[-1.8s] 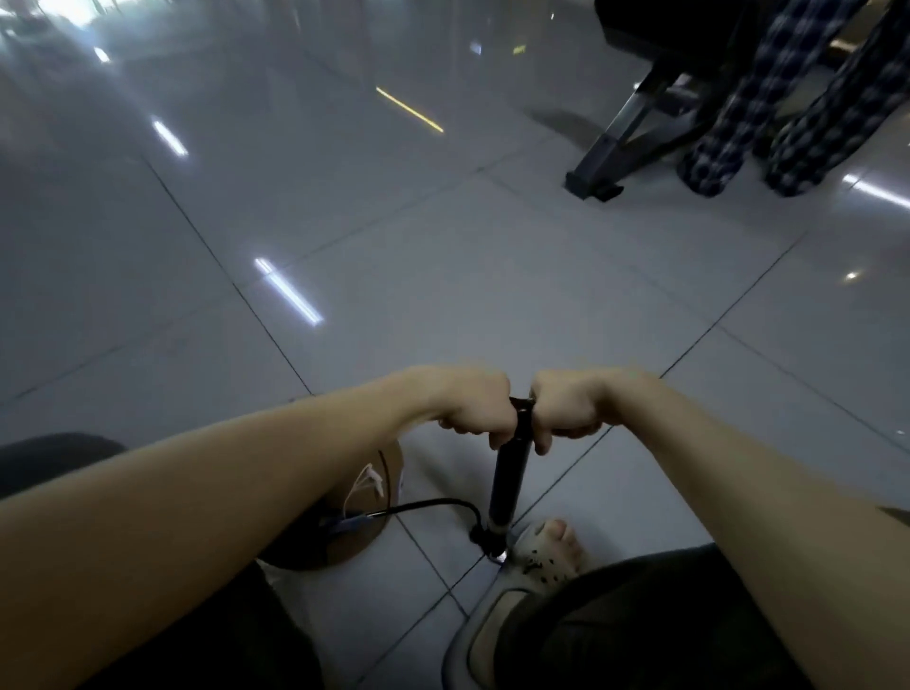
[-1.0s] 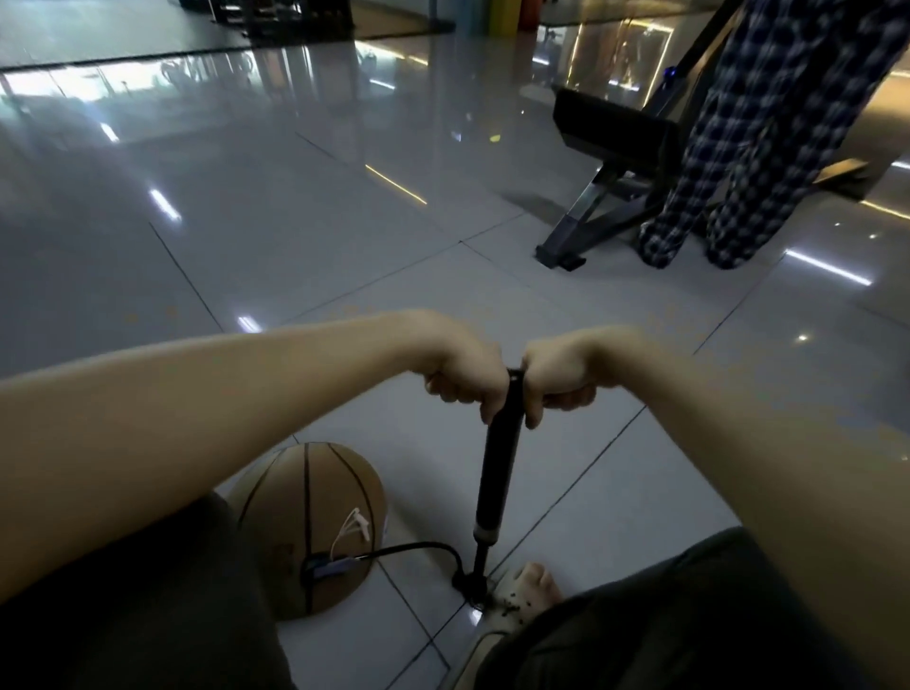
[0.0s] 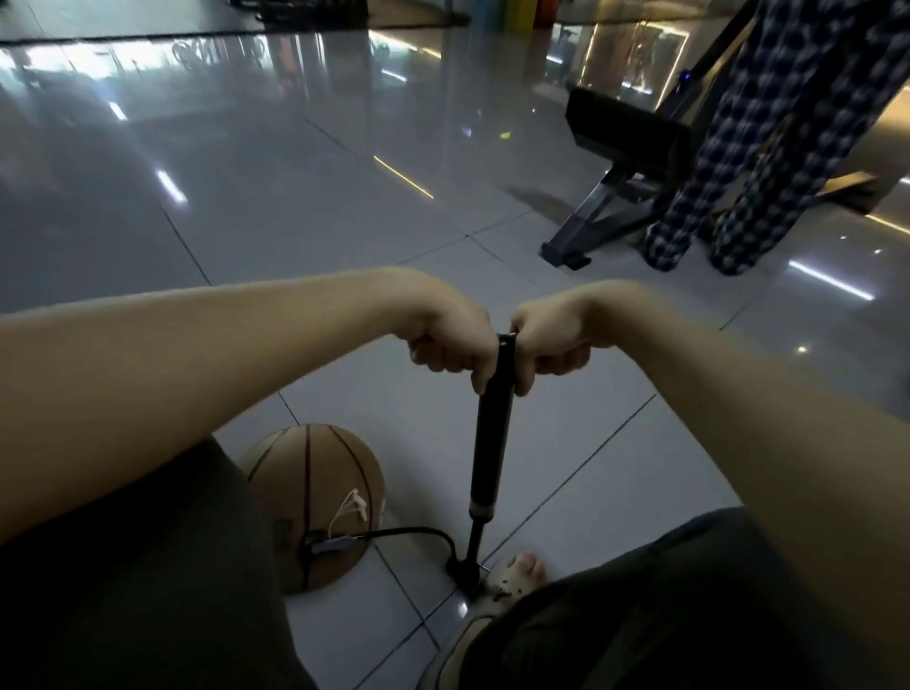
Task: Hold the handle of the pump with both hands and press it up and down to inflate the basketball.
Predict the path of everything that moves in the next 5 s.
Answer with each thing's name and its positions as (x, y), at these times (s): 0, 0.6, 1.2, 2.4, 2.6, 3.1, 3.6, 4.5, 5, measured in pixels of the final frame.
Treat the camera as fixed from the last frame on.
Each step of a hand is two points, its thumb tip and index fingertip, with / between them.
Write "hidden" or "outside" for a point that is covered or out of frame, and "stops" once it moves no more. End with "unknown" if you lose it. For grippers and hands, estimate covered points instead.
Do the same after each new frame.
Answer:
black hand pump: (491, 444) (481, 524) (490, 473) (487, 486) (482, 518) (491, 436) (482, 515) (487, 474) (482, 503)
left hand: (476, 388)/(470, 369) (474, 489)/(470, 493) (474, 420)/(472, 414) (475, 440)/(472, 437) (470, 480)/(468, 477) (479, 369)/(474, 357) (468, 473)/(468, 472) (472, 426)/(470, 423) (467, 464)/(461, 452)
right hand: (527, 391)/(529, 379) (513, 504)/(517, 499) (532, 429)/(535, 418) (523, 450)/(522, 445) (510, 491)/(510, 488) (529, 376)/(526, 365) (510, 487)/(511, 486) (524, 432)/(523, 424) (517, 466)/(518, 461)

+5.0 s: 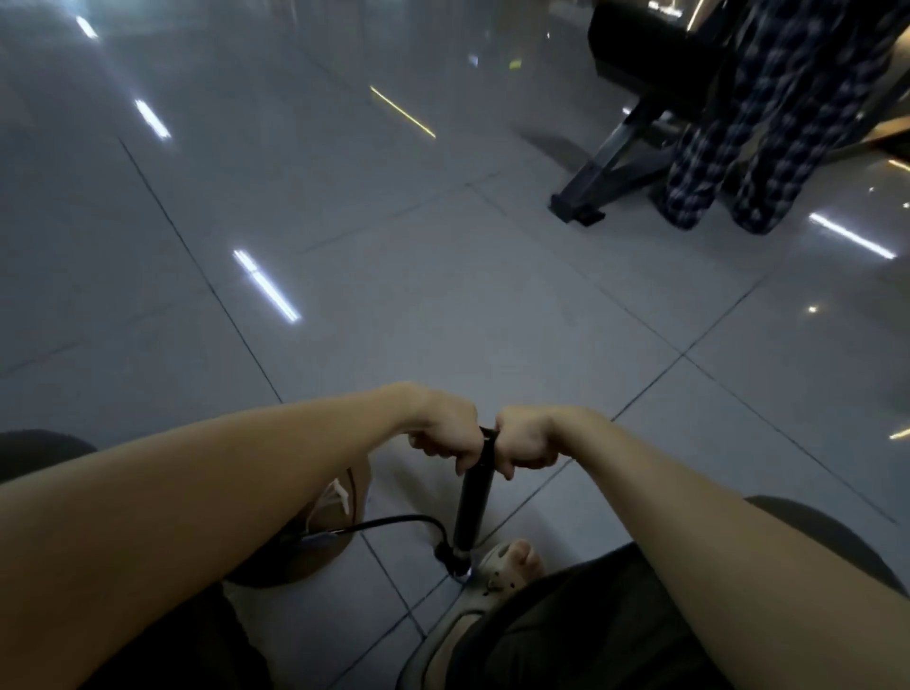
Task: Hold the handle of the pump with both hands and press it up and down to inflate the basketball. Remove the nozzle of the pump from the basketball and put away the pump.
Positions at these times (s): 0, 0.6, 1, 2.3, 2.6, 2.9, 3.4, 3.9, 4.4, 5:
black hand pump: (473, 501) (471, 537) stops
tan basketball: (296, 512) (296, 512) (268, 507) (281, 474) (280, 470) (290, 462) (313, 440) (337, 419) (344, 418) (330, 417)
left hand: (456, 468)/(449, 455) (417, 508)/(424, 504) (266, 490)/(238, 432) (279, 446)/(259, 423) (286, 429)/(268, 403) (303, 405)/(282, 385) (346, 411)/(352, 372) (404, 392)/(398, 386) (413, 396)/(406, 391) (398, 390)/(379, 376)
right hand: (513, 470)/(514, 467) (442, 506)/(446, 495) (293, 478)/(320, 441) (290, 442)/(318, 412) (290, 423)/(316, 410) (334, 426)/(338, 414) (384, 422)/(396, 421) (423, 399)/(430, 408) (437, 411)/(442, 410) (401, 390)/(409, 394)

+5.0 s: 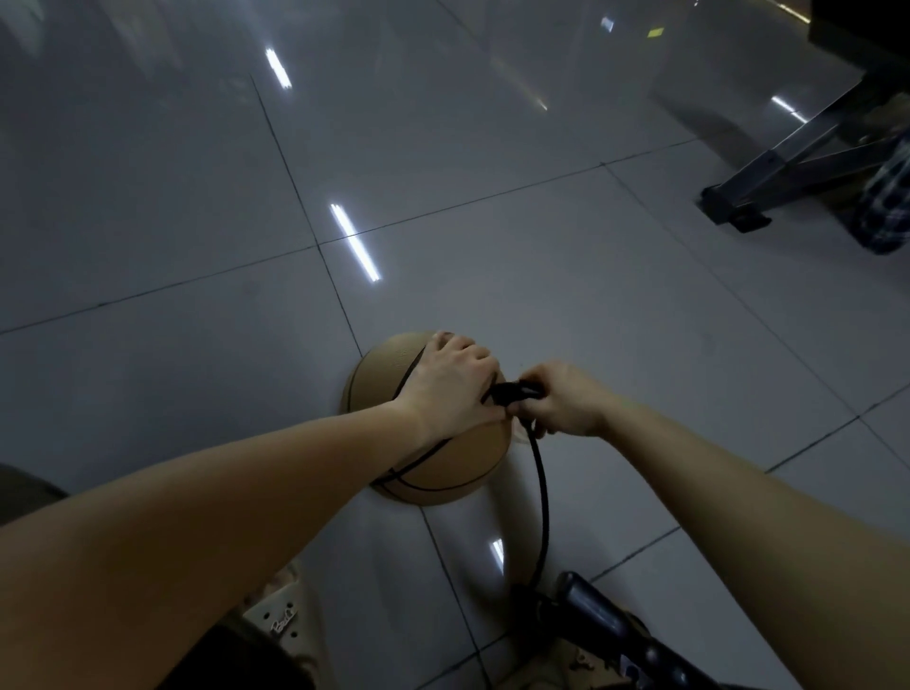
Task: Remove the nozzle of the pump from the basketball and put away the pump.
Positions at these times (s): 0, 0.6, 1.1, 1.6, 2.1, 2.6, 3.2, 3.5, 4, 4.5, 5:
tan basketball: (428, 420) (428, 414) (428, 414) (426, 417) (424, 411) (403, 420) (410, 429) (420, 435) stops
metal inflation needle: hidden hidden hidden hidden (497, 378) (490, 399) hidden hidden hidden hidden hidden
left hand: (515, 408)/(489, 381) (505, 407)/(484, 391) (513, 419)/(491, 395) (508, 437)/(493, 405) (500, 424)/(491, 383) (453, 434)/(446, 339) (458, 445)/(450, 346) (485, 430)/(473, 354) (549, 424)/(574, 390) (584, 470)/(576, 470) (610, 490)/(597, 497)
right hand: (518, 407)/(526, 413) (500, 387)/(498, 392) (500, 389)/(506, 414) (499, 403)/(501, 431) (501, 377)/(490, 398) (500, 396)/(497, 420) (533, 469)/(528, 481) (546, 454)/(542, 465) (549, 465)/(541, 480) (601, 472)/(593, 484) (633, 467)/(624, 470)

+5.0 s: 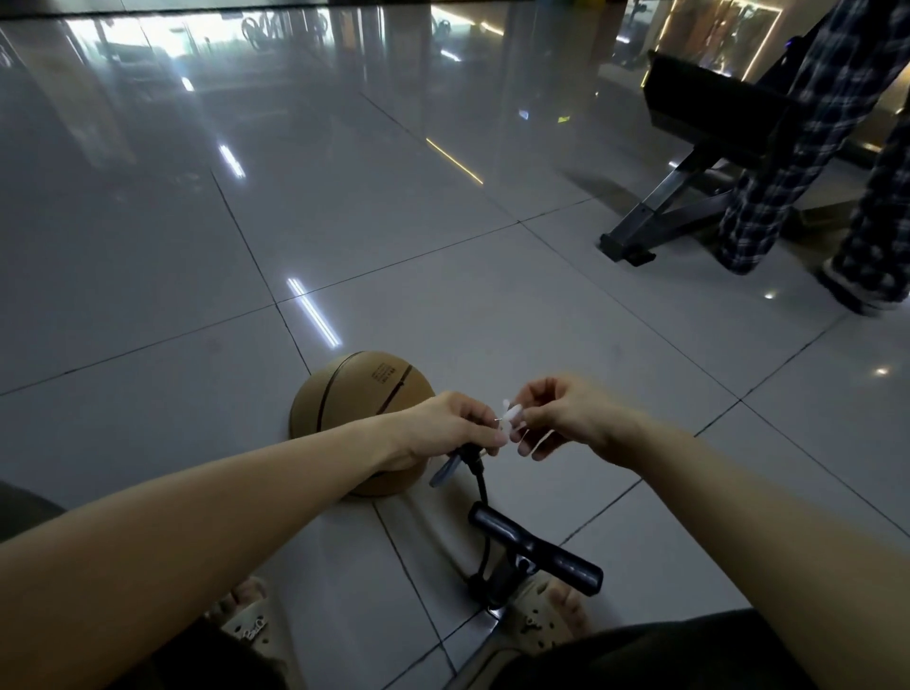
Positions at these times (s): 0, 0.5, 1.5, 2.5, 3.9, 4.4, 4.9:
black hand pump: (512, 569) (512, 569) (512, 569) (512, 569) (458, 506) (529, 450) (520, 445)
metal inflation needle: hidden (515, 410) (508, 399) (506, 398) (573, 319) (638, 285) hidden
left hand: (509, 439)/(500, 445) (486, 411)/(477, 425) (493, 402)/(487, 416) (498, 408)/(497, 416) (573, 351)/(575, 356) (558, 280)/(566, 271) (601, 379)/(596, 367)
right hand: (523, 419)/(517, 422) (528, 406)/(526, 407) (523, 391)/(518, 400) (515, 390)/(510, 406) (518, 454)/(529, 427) (575, 378)/(624, 389) (592, 332)/(600, 350)

